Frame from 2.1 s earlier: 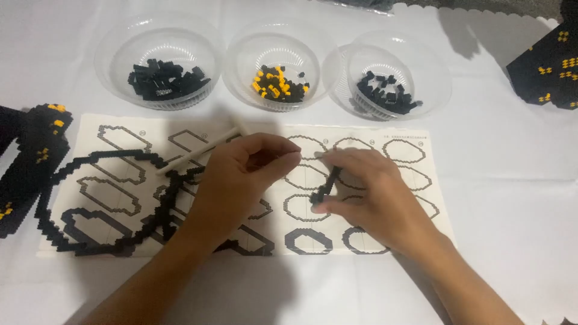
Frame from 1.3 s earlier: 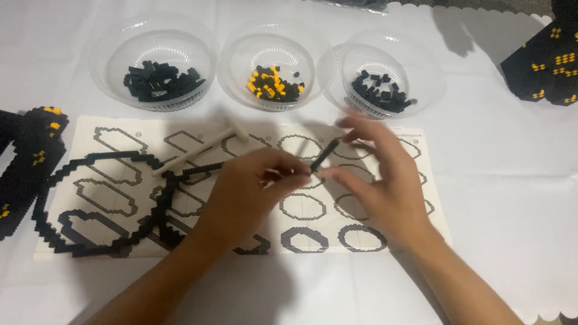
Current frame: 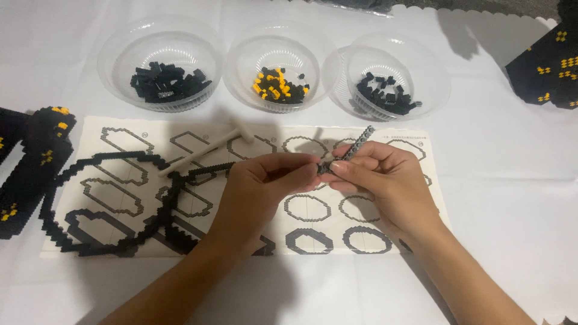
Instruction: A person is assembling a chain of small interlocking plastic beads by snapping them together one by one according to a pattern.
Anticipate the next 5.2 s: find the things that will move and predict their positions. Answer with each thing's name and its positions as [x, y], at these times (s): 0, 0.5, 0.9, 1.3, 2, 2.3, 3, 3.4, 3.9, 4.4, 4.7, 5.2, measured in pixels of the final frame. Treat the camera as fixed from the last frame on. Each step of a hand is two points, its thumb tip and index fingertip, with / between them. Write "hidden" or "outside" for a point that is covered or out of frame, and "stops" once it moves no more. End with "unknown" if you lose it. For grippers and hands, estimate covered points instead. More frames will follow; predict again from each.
long black bead strip: [349, 152] [349, 153] [349, 153] [349, 153] [351, 151] [347, 154] [340, 151] [328, 163] [328, 181] [318, 183] [317, 182] [318, 177]
small white plastic hammer: [210, 147] [210, 147] [210, 147] [210, 147] [210, 147] [210, 147] [210, 147] [238, 129] [299, 164] [302, 157] [313, 172] [311, 191]
left hand: [314, 172]/[318, 158] [313, 169]/[318, 159] [313, 170]/[318, 164] [315, 171]/[319, 163] [321, 178]/[322, 166] [318, 182]/[311, 166] [235, 129]/[192, 156] [239, 133]/[236, 131] [295, 169]/[302, 161] [296, 162]/[302, 153] [307, 176]/[312, 171] [298, 191]/[312, 186]
right hand: [338, 166]/[337, 161] [337, 168]/[341, 170] [336, 168]/[345, 175] [336, 166]/[348, 174] [337, 167]/[348, 174] [337, 170]/[342, 173] [343, 157]/[328, 160] [329, 163]/[319, 177] [347, 194]/[331, 170] [324, 201]/[318, 172] [319, 200]/[318, 167] [329, 195]/[312, 172]

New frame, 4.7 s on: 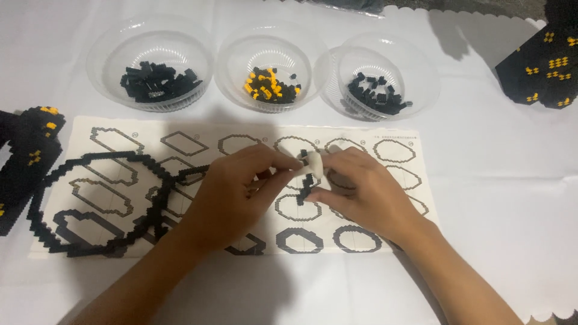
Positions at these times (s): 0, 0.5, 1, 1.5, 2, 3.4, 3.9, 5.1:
long black bead strip: [306, 181] [306, 176] [315, 182] [318, 174] [319, 171] [335, 149] [340, 146] [342, 146]
small white plastic hammer: [298, 170] [298, 189] [286, 160] [248, 155] [217, 151] [217, 151] [217, 151] hidden
small black bead cluster: [237, 169] [237, 169] [237, 169] [237, 169] [237, 169] [237, 169] [237, 169] [257, 147]
left hand: [293, 174]/[299, 170] [286, 190]/[300, 185] [282, 164]/[283, 160] [263, 158]/[271, 154] [291, 175]/[297, 172] [264, 158]/[272, 147] [243, 142]/[249, 135] [258, 157]/[266, 136]
right hand: [308, 199]/[307, 166] [317, 193]/[300, 171] [326, 186]/[311, 171] [327, 186]/[312, 155] [320, 185]/[310, 161] [334, 162]/[324, 155] [339, 155]/[329, 155] [339, 153]/[345, 157]

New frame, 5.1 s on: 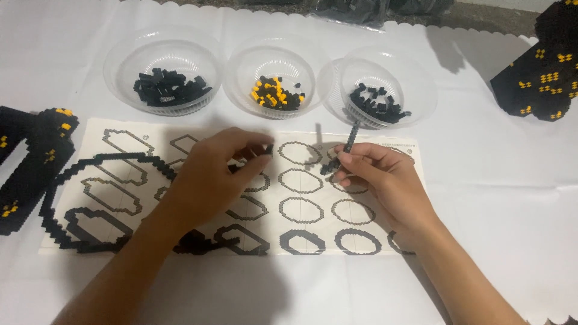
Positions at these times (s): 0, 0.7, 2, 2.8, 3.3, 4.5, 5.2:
long black bead strip: [345, 151] [344, 152] [344, 152] [345, 152] [346, 151] [338, 176] [335, 161]
small black bead cluster: [266, 150] [265, 152] [270, 155] [266, 156] [266, 154] [267, 156] [304, 179]
left hand: [266, 160]/[273, 141] [271, 162]/[268, 154] [274, 165]/[273, 158] [272, 165]/[268, 162] [272, 164]/[268, 158] [274, 164]/[270, 160] [303, 178]/[302, 167]
right hand: [342, 158]/[348, 162] [344, 160]/[341, 161] [345, 159]/[339, 163] [346, 158]/[338, 163] [346, 158]/[338, 164] [341, 181]/[344, 158] [308, 196]/[304, 189]

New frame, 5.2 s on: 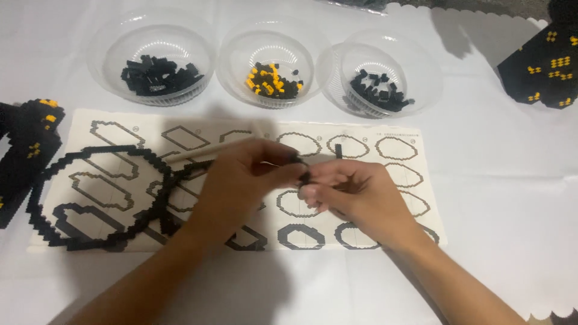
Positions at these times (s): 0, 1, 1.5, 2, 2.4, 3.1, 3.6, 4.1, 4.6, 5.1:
small black bead cluster: [303, 172] [310, 155] [323, 161] [319, 163] [311, 171] [314, 170] [313, 175] [324, 160] [308, 180] [302, 172]
left hand: [302, 171]/[300, 159] [300, 151]/[306, 146] [318, 163]/[325, 150] [312, 164]/[319, 158] [304, 171]/[308, 169] [309, 166]/[314, 158] [307, 171]/[311, 167] [273, 141]/[285, 131] [308, 172]/[311, 162] [293, 160]/[299, 159]
right hand: [306, 190]/[302, 182] [315, 167]/[310, 167] [319, 175]/[314, 178] [314, 174]/[313, 187] [309, 183]/[304, 184] [310, 187]/[308, 190] [308, 190]/[305, 198] [321, 176]/[315, 172] [306, 192]/[306, 187] [309, 180]/[299, 176]

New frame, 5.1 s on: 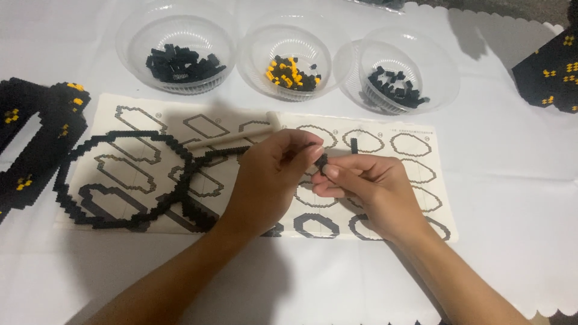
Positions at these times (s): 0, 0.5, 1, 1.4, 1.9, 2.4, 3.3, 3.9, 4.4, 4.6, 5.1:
small black bead cluster: [322, 162] [322, 163] [324, 165] [311, 167] [327, 157] [326, 160] [329, 163] [331, 165] [336, 173] [337, 170] [328, 169]
left hand: [316, 148]/[320, 148] [316, 151]/[319, 148] [321, 156]/[323, 147] [313, 150]/[316, 143] [329, 163]/[339, 154] [323, 166]/[319, 179] [344, 204]/[340, 205] [333, 174]/[329, 165] [332, 177]/[329, 171] [334, 177]/[330, 171] [332, 178]/[323, 171]
right hand: [328, 170]/[318, 166] [329, 170]/[318, 166] [325, 170]/[317, 164] [318, 176]/[312, 172] [337, 169]/[320, 186] [336, 173]/[324, 190] [348, 201]/[330, 192] [344, 179]/[331, 193] [336, 187]/[326, 212] [339, 187]/[326, 206] [330, 186]/[334, 170]

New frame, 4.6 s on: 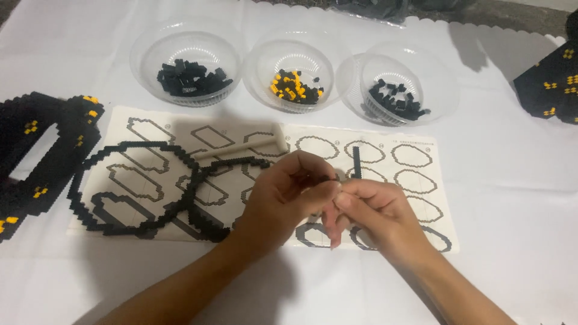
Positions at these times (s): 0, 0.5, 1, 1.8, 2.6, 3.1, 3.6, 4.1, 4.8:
left hand: [333, 188]/[329, 182] [332, 188]/[323, 182] [332, 195]/[323, 186] [328, 191]/[318, 186] [327, 175]/[334, 168] [324, 175]/[331, 177] [322, 174]/[331, 163] [329, 173]/[338, 165] [325, 174]/[331, 164]
right hand: [338, 198]/[325, 215] [330, 196]/[334, 180] [336, 200]/[336, 177] [330, 195]/[329, 222] [329, 185]/[335, 217] [330, 184]/[336, 218] [320, 191]/[335, 167] [325, 190]/[348, 151] [328, 191]/[358, 146]

